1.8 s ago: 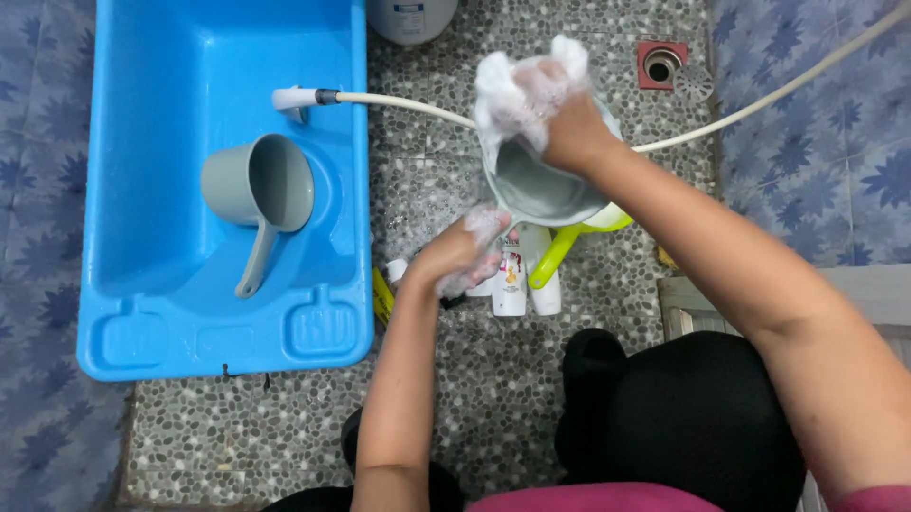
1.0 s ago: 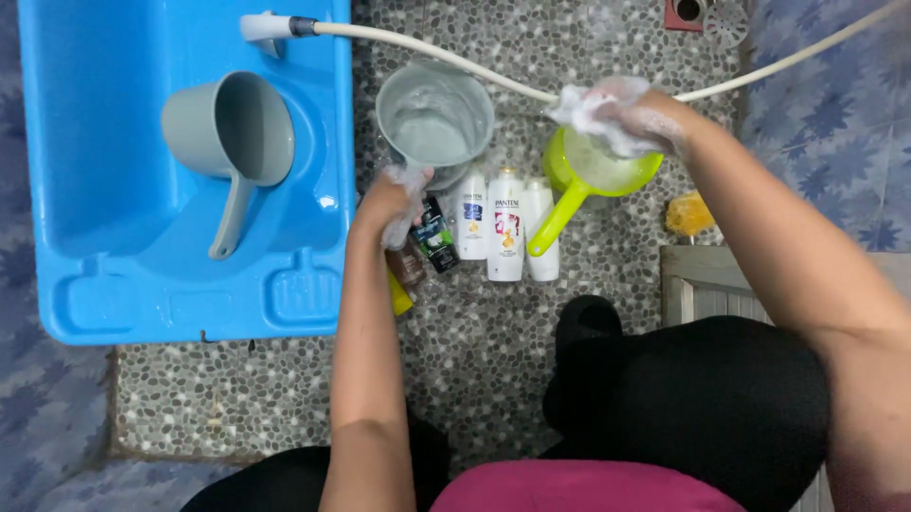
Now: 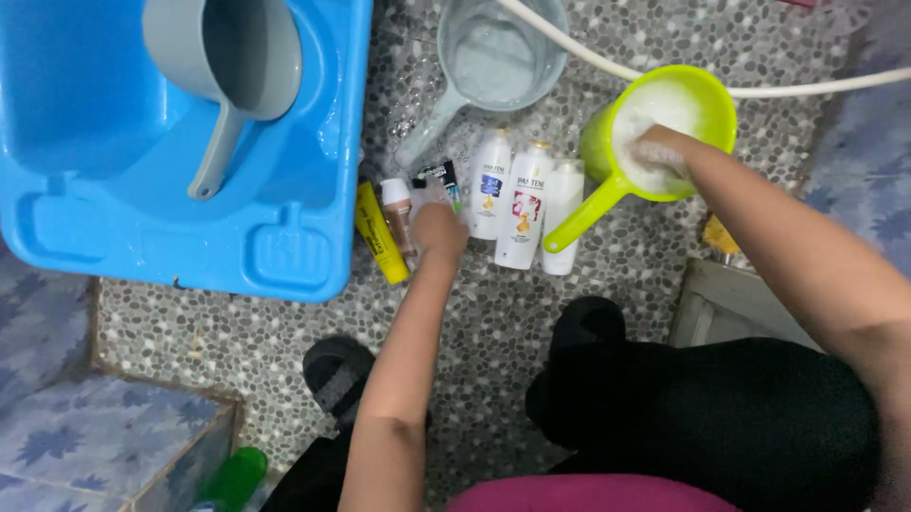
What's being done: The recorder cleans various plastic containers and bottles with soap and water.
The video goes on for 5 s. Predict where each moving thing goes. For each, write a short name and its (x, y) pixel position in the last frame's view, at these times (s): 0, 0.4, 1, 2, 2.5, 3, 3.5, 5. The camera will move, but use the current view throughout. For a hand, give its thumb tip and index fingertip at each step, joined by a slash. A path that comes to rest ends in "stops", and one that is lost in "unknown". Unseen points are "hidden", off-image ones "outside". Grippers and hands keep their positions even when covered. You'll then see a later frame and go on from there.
black face wash tube: (438, 185) (449, 189) (536, 214) (530, 225) (535, 255) (570, 237) (538, 222) (531, 217)
white soapy washcloth: (648, 146) (670, 129) (542, 147) (571, 147) (569, 158) (607, 117) (563, 159) (557, 171)
left hand: (461, 215)/(431, 178) (474, 221)/(427, 174) (499, 169)/(531, 165) (512, 163)/(532, 155) (517, 185)/(551, 188) (572, 255)/(567, 176) (491, 166)/(548, 167) (519, 197)/(554, 179)
right hand: (599, 167)/(606, 133) (591, 153)/(597, 100) (534, 194)/(524, 155) (531, 184)/(529, 155) (530, 201)/(544, 158) (562, 112)/(559, 117) (538, 175)/(545, 131) (546, 198)/(536, 161)

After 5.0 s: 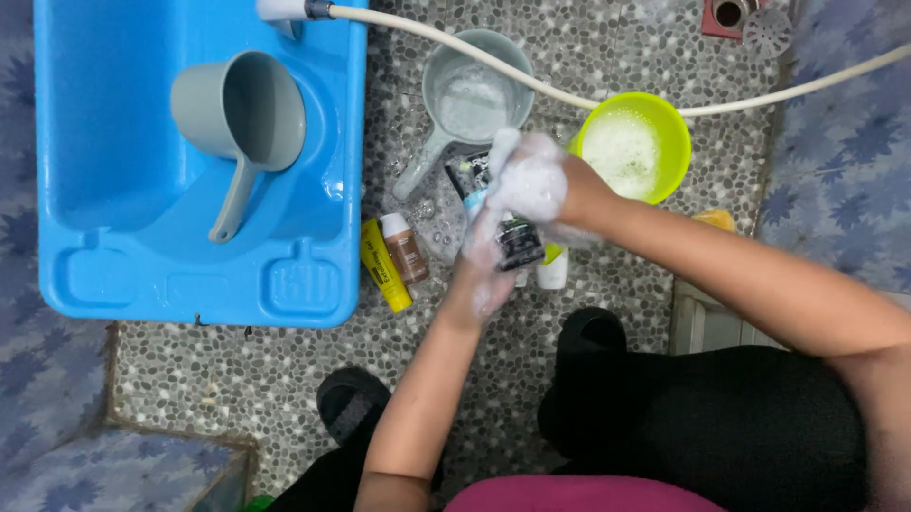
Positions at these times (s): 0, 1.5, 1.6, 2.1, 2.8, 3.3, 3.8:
black face wash tube: (494, 209) (465, 69) (459, 67) (488, 75) stops
brown bottle with white cap: (404, 249) (404, 249) (404, 249) (433, 232) (457, 218) (556, 191) (547, 200)
white soapy washcloth: (524, 181) (644, 119) (626, 129) (650, 158) (631, 147) (537, 126) (531, 128)
left hand: (489, 202)/(520, 186) (459, 81)/(444, 72) (451, 78)/(439, 72) (446, 185)/(439, 178) (471, 240)/(440, 202) (502, 157)/(534, 151) (499, 156)/(519, 159)
right hand: (517, 205)/(505, 174) (616, 134)/(625, 120) (607, 144)/(618, 115) (634, 182)/(640, 176) (611, 154)/(599, 152) (519, 161)/(515, 120) (500, 149)/(503, 131)

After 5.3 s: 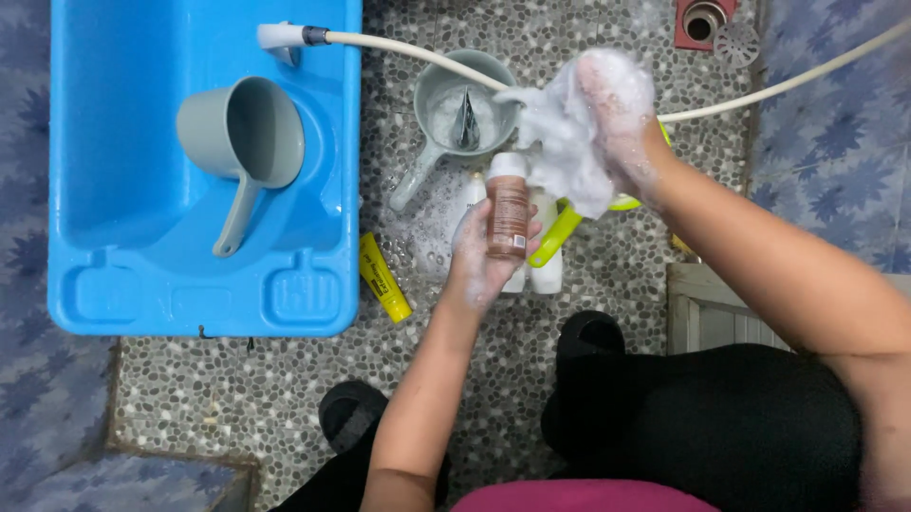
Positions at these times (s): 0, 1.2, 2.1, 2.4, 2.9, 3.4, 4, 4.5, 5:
brown bottle with white cap: (507, 209) (490, 178) (474, 173) (461, 158) (420, 209) stops
yellow exfoliating gel tube: (383, 277) (383, 277) (383, 277) (383, 277) (383, 277) (353, 246) (443, 272) (483, 199) (478, 189)
white soapy washcloth: (576, 135) (491, 229) (516, 220) (573, 125) (602, 164) (628, 172) (617, 159) (492, 242) (498, 236)
left hand: (489, 203)/(517, 193) (483, 177)/(517, 172) (472, 177)/(479, 171) (467, 169)/(450, 152) (424, 238)/(407, 212) (403, 274)/(378, 267) (458, 296)/(468, 264) (509, 223)/(521, 207) (488, 209)/(512, 195)
right hand: (526, 141)/(515, 138) (482, 259)/(465, 222) (504, 221)/(501, 191) (551, 117)/(549, 90) (582, 180)/(590, 150) (617, 187)/(621, 185) (583, 148)/(578, 153) (481, 263)/(474, 238) (480, 257)/(476, 227)

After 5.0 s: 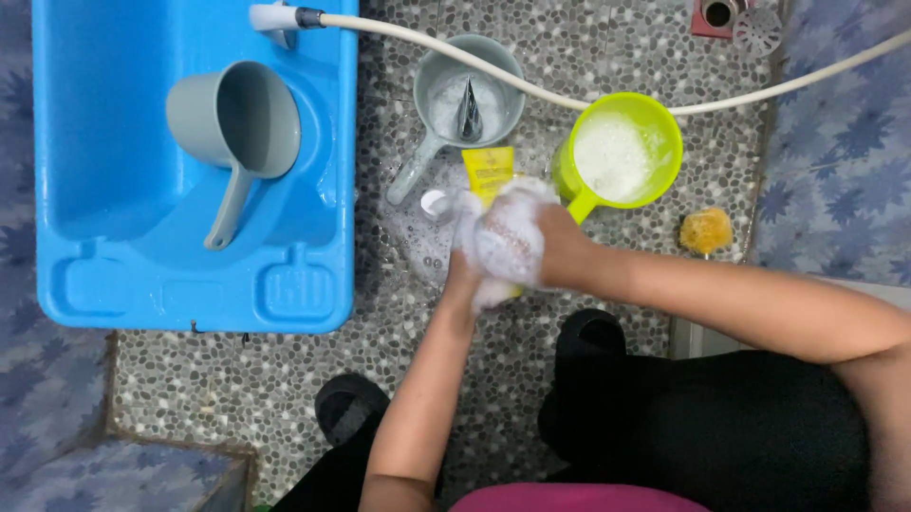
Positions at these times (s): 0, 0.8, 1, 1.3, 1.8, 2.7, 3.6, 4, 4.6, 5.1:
yellow exfoliating gel tube: (494, 196) (519, 197) (513, 216) (489, 173) (469, 170) (451, 179) (520, 208) (515, 207) (514, 180) (512, 216)
white soapy washcloth: (507, 235) (598, 134) (592, 126) (503, 239) (498, 255) (504, 224) (558, 177) (561, 166) (505, 212) (547, 144)
left hand: (498, 206)/(521, 192) (533, 231)/(504, 188) (519, 222)/(514, 196) (492, 200)/(515, 193) (454, 183)/(486, 175) (441, 180)/(497, 176) (491, 205)/(530, 213) (530, 225)/(528, 208) (498, 207)/(512, 191) (510, 214)/(509, 183)
right hand: (489, 255)/(485, 226) (550, 130)/(552, 125) (553, 124)/(554, 110) (485, 250)/(485, 225) (482, 276)/(476, 250) (495, 276)/(491, 254) (502, 186)/(503, 155) (522, 151)/(533, 162) (492, 240)/(481, 205) (521, 152)/(527, 133)

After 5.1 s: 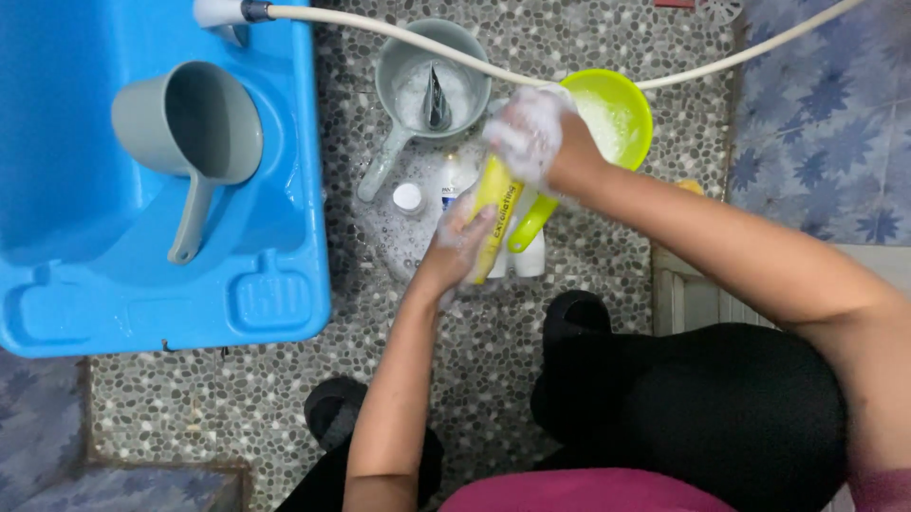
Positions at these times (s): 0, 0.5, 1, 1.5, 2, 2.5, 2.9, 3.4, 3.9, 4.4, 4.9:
grey plastic water dipper: (191, 124) (191, 124) (191, 124) (167, 111) (174, 31) (473, 78) (556, 107) (534, 117) (490, 83) (415, 32) (357, 70)
yellow exfoliating gel tube: (492, 213) (452, 190) (464, 220) stops
white soapy washcloth: (527, 135) (597, 115) (606, 117) (602, 141) (592, 157) (611, 48) (509, 92) (534, 81) (488, 178) (465, 188) (506, 149)
left hand: (492, 210)/(490, 178) (455, 209)/(442, 193) (378, 171)/(361, 151) (214, 189)/(197, 187) (261, 178)/(245, 159) (471, 204)/(457, 188) (518, 225)/(516, 234) (493, 220)/(487, 226) (478, 212)/(473, 200) (402, 179)/(453, 155) (412, 189)/(438, 174)
right hand: (500, 145)/(506, 125) (583, 125)/(581, 102) (574, 141)/(578, 116) (580, 156)/(587, 142) (561, 153)/(568, 126) (524, 123)/(542, 76) (483, 109)/(483, 74) (509, 106)/(499, 80) (467, 200)/(449, 157) (462, 230)/(451, 178) (486, 177)/(481, 137)

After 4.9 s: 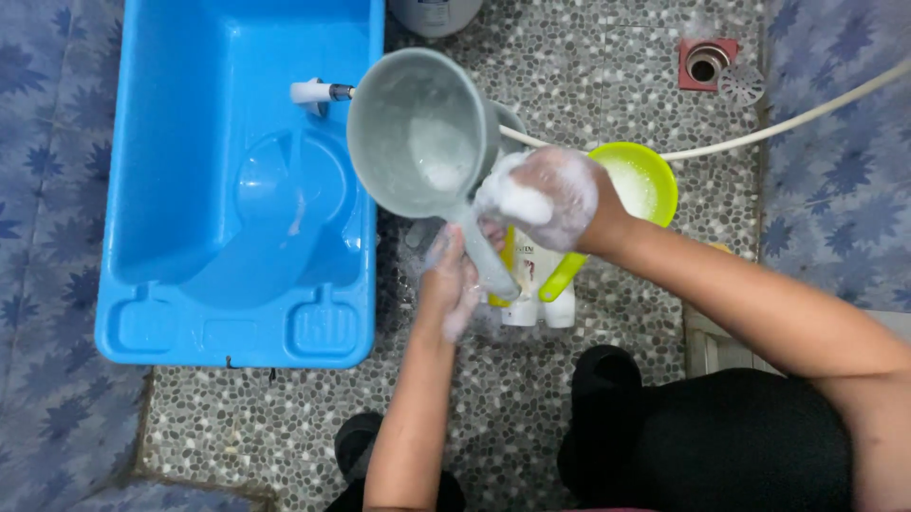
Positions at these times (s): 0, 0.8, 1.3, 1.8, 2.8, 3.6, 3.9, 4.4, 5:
grey plastic water dipper: (423, 134) (485, 125) (516, 149) (474, 158) (520, 216) (483, 144) (497, 193) (497, 207) (474, 152)
white soapy washcloth: (534, 195) (547, 159) (613, 117) (540, 204) (555, 151) (518, 186) (578, 97) (566, 128) (542, 166)
left hand: (454, 227)/(476, 217) (446, 226)/(479, 253) (468, 235)/(473, 242) (463, 166)/(508, 151) (530, 276)/(526, 266) (443, 200)/(472, 176) (446, 222)/(445, 188) (435, 213)/(452, 187) (466, 192)/(491, 165)
right hand: (516, 217)/(514, 184) (517, 191)/(519, 157) (574, 125)/(579, 87) (523, 223)/(522, 180) (522, 184)/(528, 148) (498, 225)/(484, 192) (546, 123)/(544, 94) (544, 133)/(540, 109) (515, 208)/(507, 172)

